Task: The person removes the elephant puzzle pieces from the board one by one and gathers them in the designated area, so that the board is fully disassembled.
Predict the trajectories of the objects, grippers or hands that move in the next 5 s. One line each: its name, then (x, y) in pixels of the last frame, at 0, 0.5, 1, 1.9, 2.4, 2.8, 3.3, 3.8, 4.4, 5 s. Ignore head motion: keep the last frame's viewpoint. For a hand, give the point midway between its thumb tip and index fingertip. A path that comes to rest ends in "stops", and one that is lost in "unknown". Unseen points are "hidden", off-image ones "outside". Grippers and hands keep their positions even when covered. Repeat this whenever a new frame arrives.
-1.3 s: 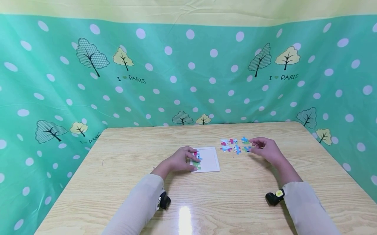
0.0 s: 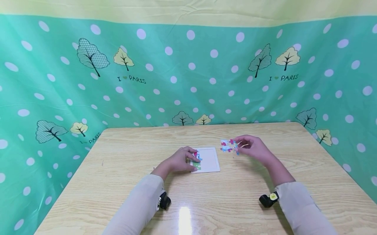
left hand: (196, 167) (196, 167) (196, 167) (196, 167) (196, 167) (193, 160) stops
right hand: (234, 146) (226, 146) (217, 147) (199, 153) stops

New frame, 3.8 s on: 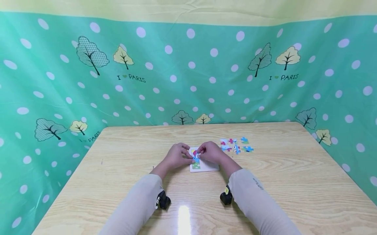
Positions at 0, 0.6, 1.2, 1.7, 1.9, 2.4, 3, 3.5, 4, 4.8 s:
pink and yellow puzzle piece: (195, 153) (195, 152) (195, 152) (200, 151) (202, 149) (208, 147) (217, 148) (223, 150) (231, 151) (246, 152)
right hand: (196, 157) (196, 156) (197, 154) (202, 152) (204, 150) (210, 149) (219, 150) (226, 153) (233, 154) (248, 155)

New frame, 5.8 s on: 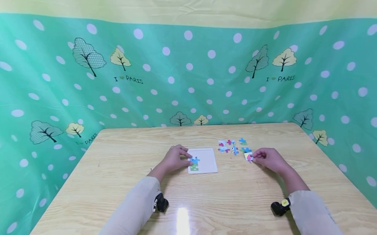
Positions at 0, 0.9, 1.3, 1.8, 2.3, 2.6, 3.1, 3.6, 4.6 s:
right hand: (253, 160) (255, 157) (255, 153) (246, 153) (235, 150) (226, 149) (214, 152) (203, 156) (194, 162)

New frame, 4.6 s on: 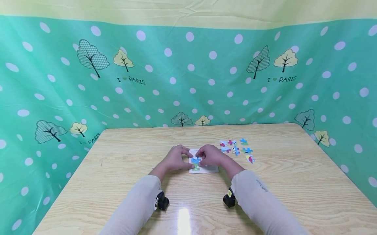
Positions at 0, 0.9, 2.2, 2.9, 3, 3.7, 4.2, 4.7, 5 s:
light blue puzzle piece: (196, 161) (196, 160) (202, 159) (211, 157) (212, 156) (225, 158) (235, 158) (241, 157) (242, 159)
right hand: (195, 162) (195, 162) (203, 157) (213, 156) (214, 155) (226, 157) (236, 157) (243, 158) (243, 160)

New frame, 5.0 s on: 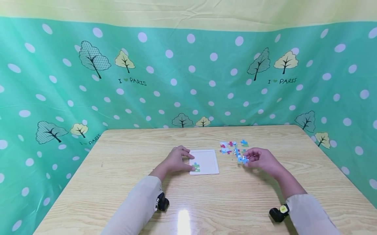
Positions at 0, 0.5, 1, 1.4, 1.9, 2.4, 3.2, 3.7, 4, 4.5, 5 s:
right hand: (244, 161) (242, 163) (241, 164) (240, 163) (240, 157) (232, 154) (215, 153) (202, 157) (198, 159) (195, 164) (195, 168)

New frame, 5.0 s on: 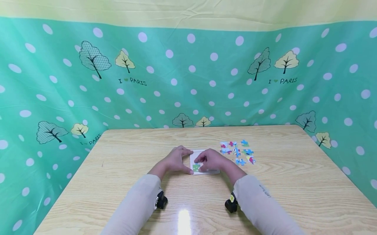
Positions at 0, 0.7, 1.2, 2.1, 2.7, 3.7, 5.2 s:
green puzzle piece: (197, 168) (198, 167) (198, 166) (207, 161) (216, 160) (228, 160) (228, 158)
right hand: (195, 168) (195, 167) (197, 164) (207, 158) (216, 156) (228, 158) (227, 157)

